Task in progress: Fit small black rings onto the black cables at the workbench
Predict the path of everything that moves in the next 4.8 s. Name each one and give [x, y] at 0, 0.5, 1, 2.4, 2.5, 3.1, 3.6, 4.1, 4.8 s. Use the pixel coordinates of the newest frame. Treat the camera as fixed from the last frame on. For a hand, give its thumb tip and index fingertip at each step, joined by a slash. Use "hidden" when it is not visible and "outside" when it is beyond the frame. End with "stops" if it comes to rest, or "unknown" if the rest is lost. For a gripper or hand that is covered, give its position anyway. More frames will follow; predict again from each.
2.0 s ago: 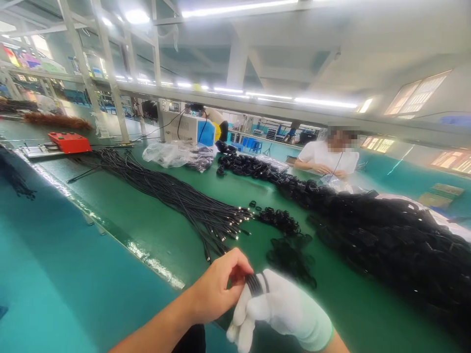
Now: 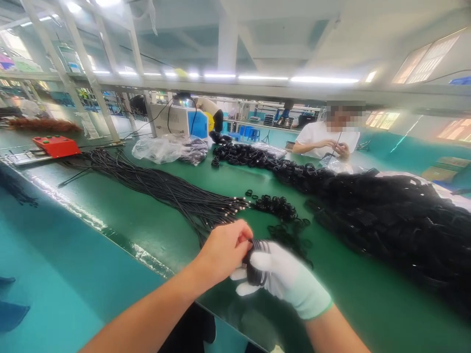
black cable: [255, 263] [254, 265] [302, 241] [287, 250] [285, 247] [258, 258] [283, 257] [266, 256] [256, 241]
small black ring: hidden hidden hidden [268, 261] [263, 266] [262, 277] hidden hidden hidden
left hand: [248, 245]/[252, 244] [252, 250]/[249, 251] [256, 247]/[258, 251] [258, 258]/[257, 258] [254, 272]/[255, 271] [259, 283]/[262, 253] [255, 260]/[255, 266] [259, 240]/[275, 237] [255, 243]/[252, 246]
right hand: [252, 258]/[238, 256] [237, 273]/[238, 276] [301, 224]/[292, 221] [285, 272]/[268, 254] [274, 262]/[265, 248] [249, 269]/[254, 228] [273, 281]/[257, 246] [271, 258]/[250, 248] [255, 256]/[250, 238]

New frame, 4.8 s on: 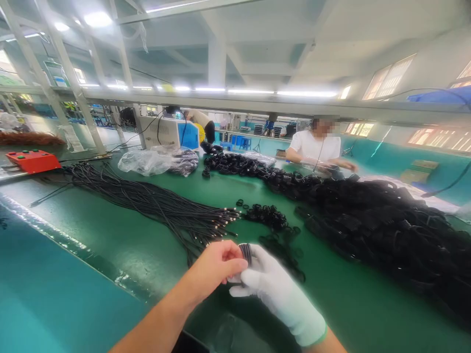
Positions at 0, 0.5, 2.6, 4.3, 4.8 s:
black cable: hidden hidden [172, 221] [268, 263] [261, 286]
left hand: [244, 259]/[241, 263] [233, 258]/[240, 256] [167, 217]/[177, 217] [234, 260]/[233, 264] [246, 260]/[249, 267]
right hand: [243, 274]/[239, 253] [239, 283]/[234, 260] [249, 231]/[249, 215] [337, 235]/[317, 228] [274, 271]/[241, 269]

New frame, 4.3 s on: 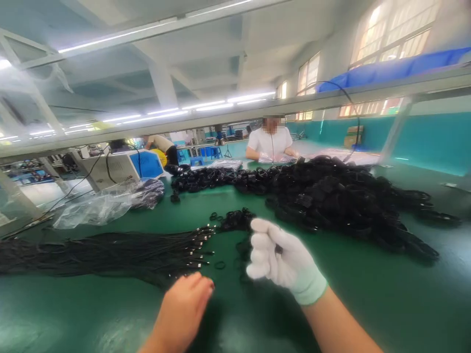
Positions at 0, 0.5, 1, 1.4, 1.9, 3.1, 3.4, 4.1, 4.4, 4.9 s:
black cable: [232, 277] [220, 309] [242, 292] [226, 315] [232, 294] [225, 317] outside [229, 295] [212, 340] outside
left hand: [206, 288]/[209, 291] [203, 288]/[208, 294] [205, 270]/[211, 277] [218, 307]/[217, 314] unknown
right hand: [272, 229]/[259, 228] [226, 289]/[202, 299] [236, 267]/[218, 269] [222, 290]/[206, 295] [232, 270]/[216, 265] [212, 301]/[203, 295] outside [221, 272]/[213, 263] [201, 318]/[192, 321] [202, 335]/outside

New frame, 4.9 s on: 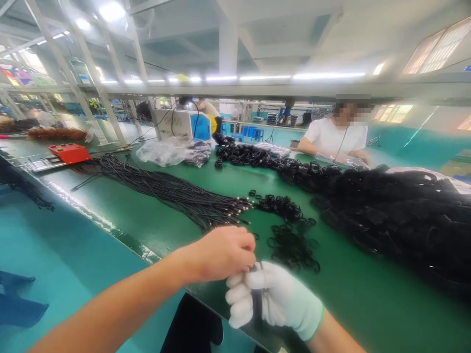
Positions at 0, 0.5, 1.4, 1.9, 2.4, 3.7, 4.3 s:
black cable: [257, 299] [256, 290] [260, 284] [269, 290] [265, 278] [258, 266] [259, 263]
left hand: [249, 261]/[245, 269] [248, 257]/[252, 260] [250, 275]/[259, 273] [259, 278]/[278, 270] [253, 262]/[270, 265] [251, 251]/[251, 248] [248, 246]/[253, 248]
right hand: [249, 277]/[234, 284] [253, 277]/[241, 279] [254, 312]/[245, 335] [266, 323]/[254, 338] [297, 248]/[270, 262] [246, 267]/[241, 265] [246, 264]/[242, 262]

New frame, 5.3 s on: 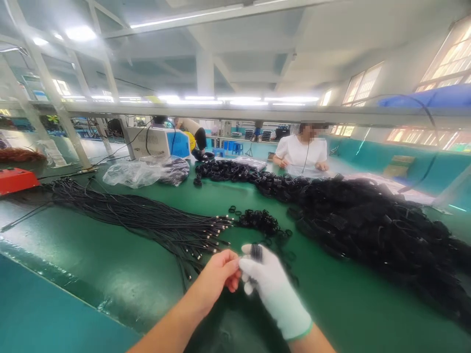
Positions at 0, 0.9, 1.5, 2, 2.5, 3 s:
black cable: [256, 257] [261, 260] [244, 270] [254, 273] [244, 273] [236, 264]
left hand: [242, 259]/[238, 269] [232, 296]/[241, 265] [231, 283]/[237, 288] [234, 259]/[238, 247] [238, 264]/[249, 249] [236, 273]/[235, 274]
right hand: [240, 258]/[246, 249] [247, 277]/[244, 250] [236, 290]/[233, 261] [248, 293]/[236, 256] [248, 251]/[229, 273] [237, 289]/[229, 255]

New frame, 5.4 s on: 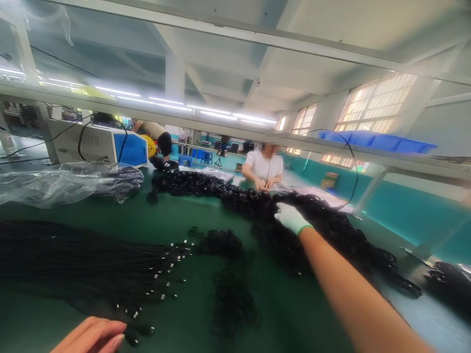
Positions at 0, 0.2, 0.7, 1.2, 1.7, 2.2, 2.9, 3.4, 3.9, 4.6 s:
black cable: hidden hidden hidden [106, 255] [100, 229] [127, 311] [197, 352] outside [211, 342] outside
right hand: [271, 213]/[273, 208] [268, 215]/[268, 205] [163, 337]/[169, 298] [187, 316]/[191, 285] [225, 268]/[225, 250] outside [254, 283]/[244, 279] outside [217, 309]/[199, 306] [220, 332]/[207, 326]

